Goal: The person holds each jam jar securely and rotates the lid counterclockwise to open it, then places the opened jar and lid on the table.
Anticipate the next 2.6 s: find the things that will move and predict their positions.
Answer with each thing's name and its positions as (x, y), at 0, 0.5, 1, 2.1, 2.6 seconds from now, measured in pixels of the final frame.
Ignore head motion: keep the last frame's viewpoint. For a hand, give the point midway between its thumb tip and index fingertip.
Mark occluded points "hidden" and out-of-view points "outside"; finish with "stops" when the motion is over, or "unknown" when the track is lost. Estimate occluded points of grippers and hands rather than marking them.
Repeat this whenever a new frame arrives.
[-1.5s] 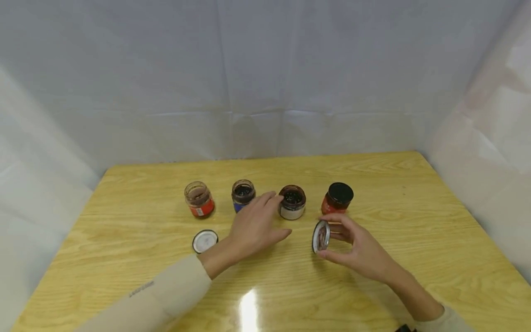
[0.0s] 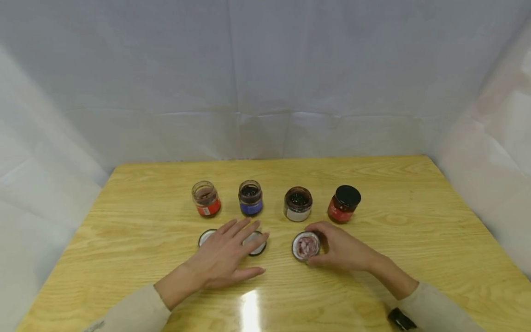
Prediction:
jar lid with jam-stained white inside: (306, 245) (299, 246) (296, 246) stops
right hand: (298, 243) (292, 245) (290, 245) (296, 241) (311, 230)

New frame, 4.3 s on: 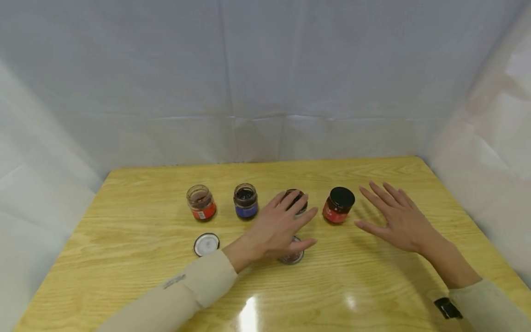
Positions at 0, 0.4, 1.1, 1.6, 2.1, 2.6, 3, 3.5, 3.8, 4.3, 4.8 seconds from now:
jam jar with crimson label: (338, 207) (338, 207) (339, 208) (339, 207) (338, 206) (338, 206) (341, 210) (341, 214) (330, 211) (304, 216) (277, 228)
black jar lid with clean white inside: (342, 197) (342, 197) (343, 197) (341, 197) (342, 197) (342, 198) (345, 204) (349, 207) (336, 204) (311, 210) (285, 223)
left hand: (308, 222) (314, 213) (329, 202) (331, 208) (330, 206) (331, 207) (333, 211) (337, 215) (327, 212) (301, 217) (275, 229)

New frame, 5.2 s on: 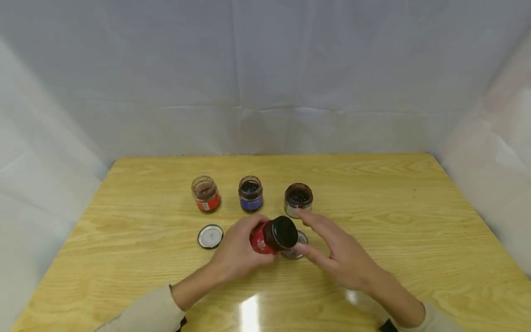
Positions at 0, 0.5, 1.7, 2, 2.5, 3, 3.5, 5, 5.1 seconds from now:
jam jar with crimson label: (272, 236) (268, 248) (268, 259) (268, 265) (266, 263) (265, 266) (263, 268) (268, 268) (269, 268)
black jar lid with clean white inside: (285, 232) (282, 245) (285, 256) (286, 264) (284, 259) (283, 262) (282, 264) (287, 266) (288, 266)
left hand: (268, 237) (261, 247) (261, 259) (263, 268) (262, 264) (261, 266) (260, 269) (267, 267) (267, 268)
right hand: (289, 226) (267, 240) (269, 253) (272, 264) (268, 253) (267, 259) (264, 267) (272, 268) (272, 268)

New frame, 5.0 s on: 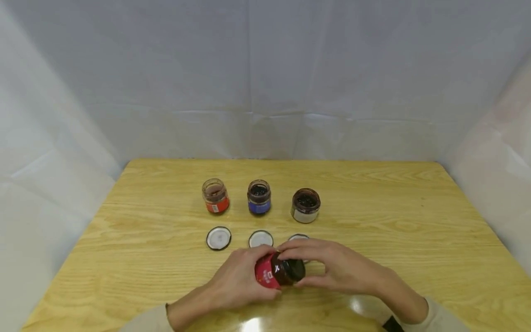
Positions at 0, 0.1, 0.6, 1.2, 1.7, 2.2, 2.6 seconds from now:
jam jar with crimson label: (275, 270) (277, 270) (277, 269) (275, 270) (281, 263) (287, 239) (298, 217)
black jar lid with clean white inside: (295, 268) (296, 268) (296, 264) (301, 259) (320, 238) (342, 233) (355, 234)
left hand: (274, 269) (275, 270) (274, 271) (273, 272) (278, 264) (287, 238) (297, 217)
right hand: (280, 269) (281, 269) (278, 261) (282, 256) (304, 233) (326, 228) (339, 230)

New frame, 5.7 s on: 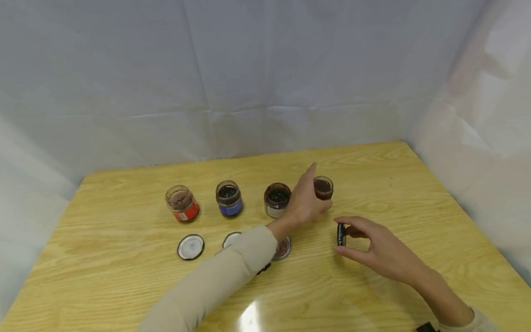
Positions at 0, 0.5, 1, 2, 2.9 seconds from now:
black jar lid with clean white inside: (341, 235) (341, 231) (335, 235) (325, 240) (327, 241)
left hand: (315, 180) (314, 191) (299, 222) (284, 252) (280, 259)
right hand: (327, 231) (326, 227) (323, 231) (313, 239) (316, 242)

